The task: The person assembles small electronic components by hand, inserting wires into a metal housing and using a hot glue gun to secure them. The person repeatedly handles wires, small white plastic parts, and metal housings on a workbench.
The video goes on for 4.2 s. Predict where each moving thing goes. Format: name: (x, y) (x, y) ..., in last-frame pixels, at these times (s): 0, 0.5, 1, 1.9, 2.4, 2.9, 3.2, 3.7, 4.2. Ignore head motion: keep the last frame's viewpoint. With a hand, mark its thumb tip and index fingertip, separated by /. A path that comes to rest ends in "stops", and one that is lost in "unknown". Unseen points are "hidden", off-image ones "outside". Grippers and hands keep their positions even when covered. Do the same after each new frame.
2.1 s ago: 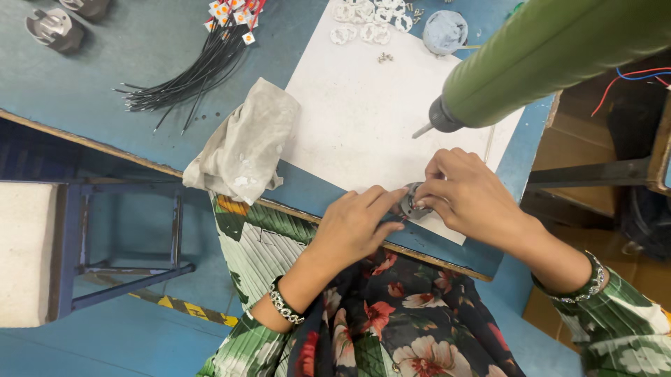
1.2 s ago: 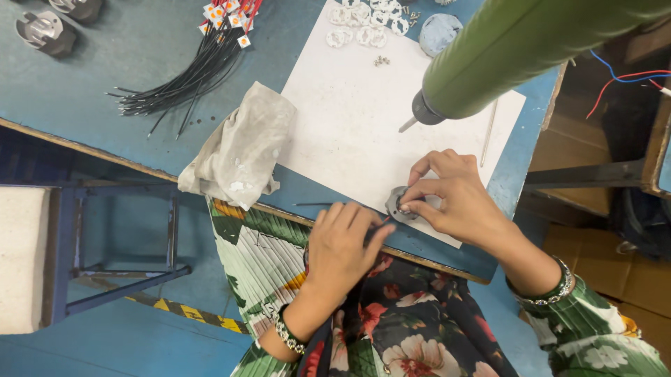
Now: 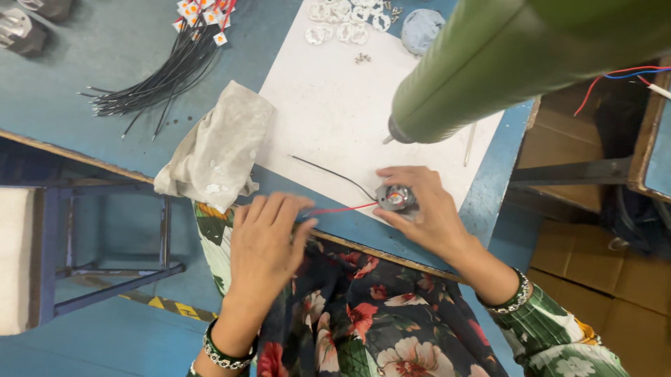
grey metal housing: (396, 198) (385, 188) (386, 189) (390, 186) (384, 187) (389, 186) (390, 184) (372, 190) (279, 105)
LED chip with red and black wires: (395, 196) (385, 190) (387, 189) (389, 184) (384, 186) (388, 187) (392, 184) (373, 190) (278, 102)
left hand: (312, 220)/(305, 204) (364, 224)/(359, 213) (370, 217)/(348, 211) (364, 211)/(355, 205) (342, 223)/(333, 221) (347, 214)/(343, 193) (349, 204)/(347, 199) (380, 228)/(373, 158) (276, 137)/(267, 82)
right hand: (377, 211)/(389, 182) (374, 206)/(397, 185) (374, 205)/(390, 188) (377, 202)/(388, 187) (375, 205)/(388, 193) (381, 207)/(391, 188) (380, 204)/(395, 181) (386, 180)/(393, 170) (392, 157)/(391, 147)

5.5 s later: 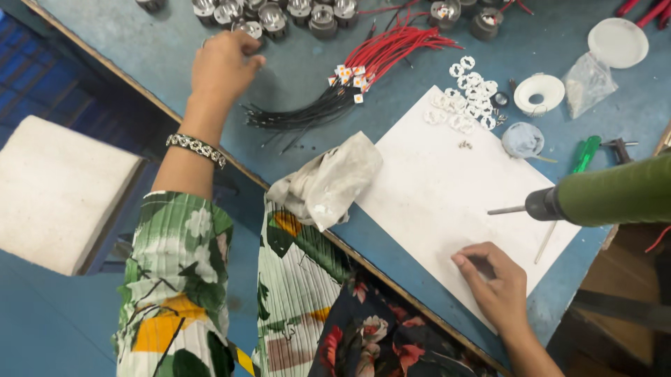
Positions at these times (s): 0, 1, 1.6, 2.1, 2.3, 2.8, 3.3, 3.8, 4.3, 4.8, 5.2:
grey metal housing: (248, 35) (443, 234) (443, 241) (444, 239) (443, 239) stops
LED chip with red and black wires: hidden hidden hidden hidden hidden hidden hidden hidden (264, 19) (396, 287) (434, 280)
left hand: (263, 61)/(254, 45) (423, 250)/(438, 247) (444, 267)/(449, 216) (439, 259)/(450, 220) (440, 260)/(450, 224) (426, 261)/(432, 221) (323, 104)/(315, 88) (347, 72)/(342, 62) (266, 41)/(261, 41) (409, 294)/(411, 282) (420, 263)/(431, 260)
right hand: (458, 258)/(462, 253) (470, 256)/(474, 248) (457, 271)/(461, 254) (438, 369)/(415, 365) (431, 368)/(408, 367) (502, 307)/(487, 297) (484, 300)/(483, 286) (481, 298)/(479, 288) (474, 295)/(471, 287) (561, 298)/(553, 284) (449, 289)/(448, 278)

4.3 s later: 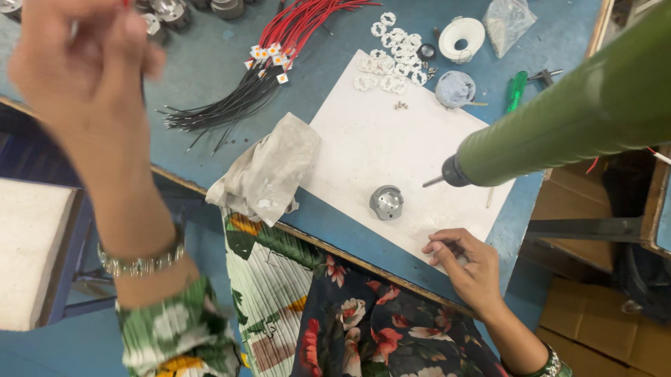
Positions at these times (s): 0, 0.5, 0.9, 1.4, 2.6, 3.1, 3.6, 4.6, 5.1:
LED chip with red and black wires: (126, 5) (354, 256) (391, 240) (390, 244) (392, 250) (396, 248) (394, 248) (395, 274) (396, 265)
white plastic retaining ring: hidden hidden hidden (364, 83) (387, 239) (395, 246) (394, 247) (395, 274) (396, 266)
left hand: (138, 31)/(132, 31) (367, 259)/(367, 248) (373, 227)/(383, 222) (363, 91)/(359, 81) (379, 238)/(385, 230) (386, 247)/(393, 237) (387, 252)/(393, 240) (382, 276)/(376, 266) (387, 271)/(382, 261)
right hand: (437, 244)/(434, 238) (503, 228)/(495, 216) (406, 245)/(403, 236) (405, 247)/(405, 241) (403, 252)/(404, 246) (405, 250)/(408, 249) (402, 250)/(406, 237) (401, 269)/(403, 262) (461, 217)/(474, 201)

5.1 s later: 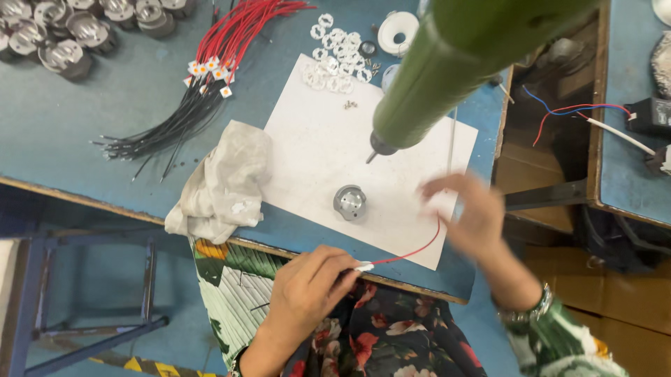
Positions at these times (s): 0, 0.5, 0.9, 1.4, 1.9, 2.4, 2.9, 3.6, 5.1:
LED chip with red and black wires: (363, 266) (355, 238) stops
white plastic retaining ring: (363, 267) (355, 238) stops
left hand: (355, 273)/(348, 264) (349, 242)/(343, 236) stops
right hand: (419, 207)/(428, 189) (434, 93)/(433, 76) (424, 85)/(429, 68) (422, 84)/(422, 81) (437, 87)/(442, 63) (429, 83)/(436, 61) (436, 83)/(441, 62) (432, 75)/(434, 72) (429, 83)/(430, 59)

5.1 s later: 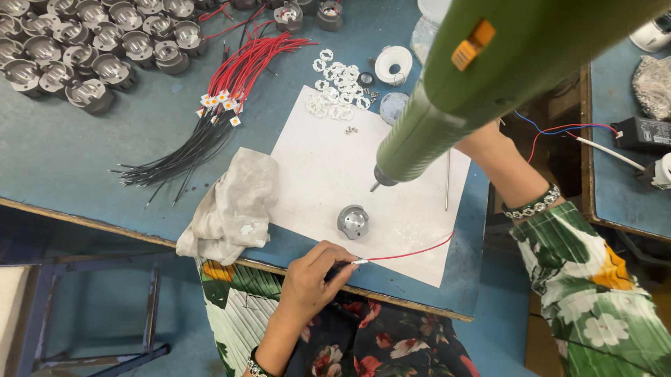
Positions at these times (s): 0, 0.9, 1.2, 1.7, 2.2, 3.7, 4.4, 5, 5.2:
LED chip with red and black wires: (360, 262) (360, 262) (360, 262) (361, 262) (362, 264) (336, 294) stops
white plastic retaining ring: (360, 262) (360, 262) (360, 262) (361, 262) (362, 264) (336, 294) stops
thin paste applicator stick: hidden hidden hidden hidden (421, 181) (361, 289) (359, 294) (358, 291) (363, 287)
left hand: (353, 266)/(347, 260) (354, 267)/(347, 260) (354, 267)/(348, 260) (355, 268)/(348, 261) (357, 265)/(350, 258) (333, 301)/(320, 297) (330, 305)/(320, 301) (319, 305)/(318, 297) (318, 307)/(319, 297)
right hand: (426, 108)/(426, 87) (428, 116)/(425, 102) (434, 107)/(439, 81) (435, 94)/(443, 76) (442, 179)/(443, 178) (383, 282)/(382, 284) (376, 298)/(377, 291) (379, 288)/(379, 287) (386, 276)/(386, 278)

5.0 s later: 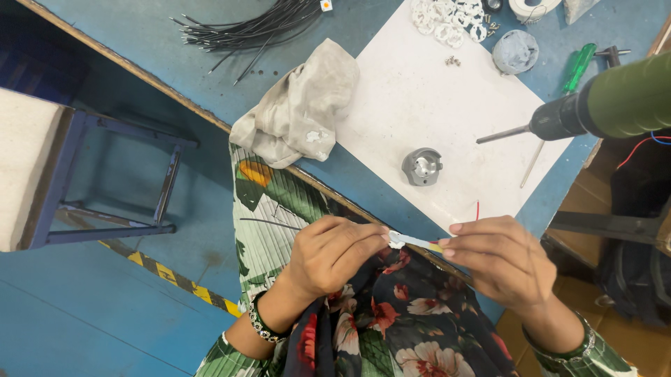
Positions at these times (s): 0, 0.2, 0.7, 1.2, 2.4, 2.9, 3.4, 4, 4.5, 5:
LED chip with red and black wires: (395, 240) (396, 241) (398, 249) (385, 252) (389, 247) (413, 236) (411, 244) stops
white plastic retaining ring: (395, 240) (396, 241) (398, 249) (385, 252) (389, 247) (413, 236) (411, 244) stops
thin paste applicator stick: (419, 243) (427, 241) (515, 172) hidden (539, 73) (491, 217) (449, 236) (444, 234) (436, 243) (433, 244)
left hand: (377, 243)/(380, 235) (375, 245)/(380, 235) (374, 258)/(383, 243) (367, 257)/(371, 246) (374, 249)/(376, 243) (393, 244)/(398, 233) (398, 253)/(396, 242) stops
right hand: (443, 248)/(448, 247) (456, 238)/(460, 240) (539, 173)/(539, 173) (576, 72)/(603, 53) (597, 63)/(580, 61) (522, 211)/(521, 209) (482, 227)/(478, 221) (475, 229)/(472, 220) (470, 241)/(469, 235) (460, 252)/(460, 246)

